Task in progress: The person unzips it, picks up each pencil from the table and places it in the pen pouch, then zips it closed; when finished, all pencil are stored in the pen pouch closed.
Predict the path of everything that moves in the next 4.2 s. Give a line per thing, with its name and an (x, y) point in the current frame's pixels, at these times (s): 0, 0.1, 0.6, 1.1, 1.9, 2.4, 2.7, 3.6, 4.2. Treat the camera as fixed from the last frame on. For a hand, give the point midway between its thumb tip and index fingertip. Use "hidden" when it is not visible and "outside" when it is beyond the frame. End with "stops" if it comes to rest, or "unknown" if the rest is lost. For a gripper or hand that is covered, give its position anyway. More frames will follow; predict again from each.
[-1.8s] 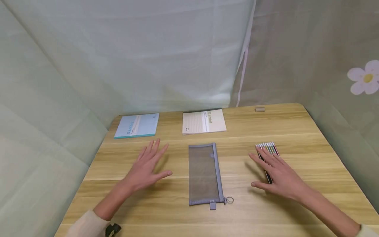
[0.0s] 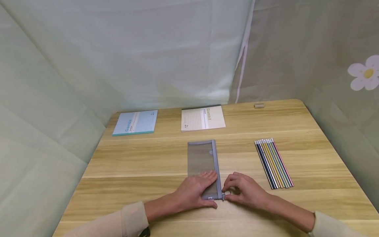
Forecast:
gray mesh zipper pen pouch: (204, 169) (204, 169) (204, 169) (205, 168) (209, 164) (211, 164) (212, 164) (211, 167) (208, 165)
left hand: (212, 191) (212, 191) (213, 192) (213, 192) (210, 187) (205, 188) (203, 189) (189, 189) (180, 183)
right hand: (217, 196) (217, 196) (216, 197) (215, 193) (214, 186) (220, 177) (223, 173) (235, 160) (234, 163)

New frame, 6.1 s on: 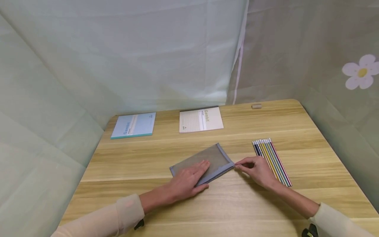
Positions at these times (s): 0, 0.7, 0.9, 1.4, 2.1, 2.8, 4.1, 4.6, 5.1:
left hand: (203, 175) (201, 176) (199, 177) (200, 174) (200, 168) (197, 163) (195, 158) stops
right hand: (230, 168) (229, 168) (229, 168) (229, 168) (228, 165) (233, 155) (270, 150) (271, 151) (272, 152)

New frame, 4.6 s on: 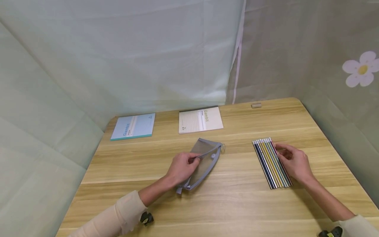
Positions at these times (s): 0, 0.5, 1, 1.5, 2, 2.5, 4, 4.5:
red pencil: (281, 161) (283, 160) (282, 157) (279, 151) (256, 156) (233, 159) (209, 161) (207, 162)
right hand: (271, 151) (272, 152) (273, 151) (267, 142) (246, 143) (225, 147) (208, 151) (206, 153)

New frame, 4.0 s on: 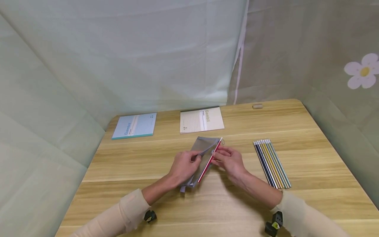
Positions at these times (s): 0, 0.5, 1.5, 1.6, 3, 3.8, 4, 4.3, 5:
gray mesh zipper pen pouch: (201, 161) (201, 161) (201, 159) stops
left hand: (196, 156) (196, 156) (196, 152) (195, 151) (186, 148) (190, 149) stops
right hand: (208, 151) (206, 153) (206, 151) (208, 150) (255, 146) (273, 148) (273, 150) (273, 151) (272, 154)

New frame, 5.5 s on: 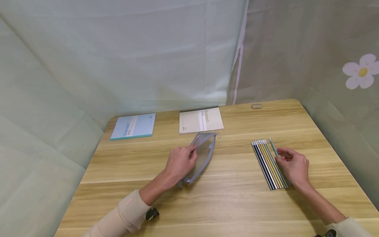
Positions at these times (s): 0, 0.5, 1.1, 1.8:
green pencil: (280, 161) (280, 158) (273, 151) (239, 150)
right hand: (272, 154) (273, 153) (265, 142) (232, 142)

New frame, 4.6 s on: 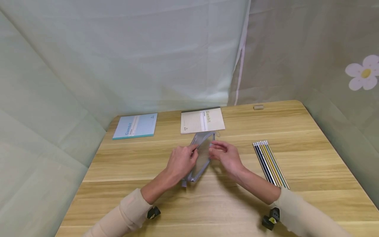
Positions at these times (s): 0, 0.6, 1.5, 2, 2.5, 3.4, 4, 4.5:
yellow pencil: (278, 165) (278, 165) (278, 165) (278, 165) (278, 165) (280, 163) (282, 158) (275, 151)
right hand: (204, 146) (228, 140) (264, 146) (267, 150) (267, 152) (268, 152) (273, 147) (269, 139)

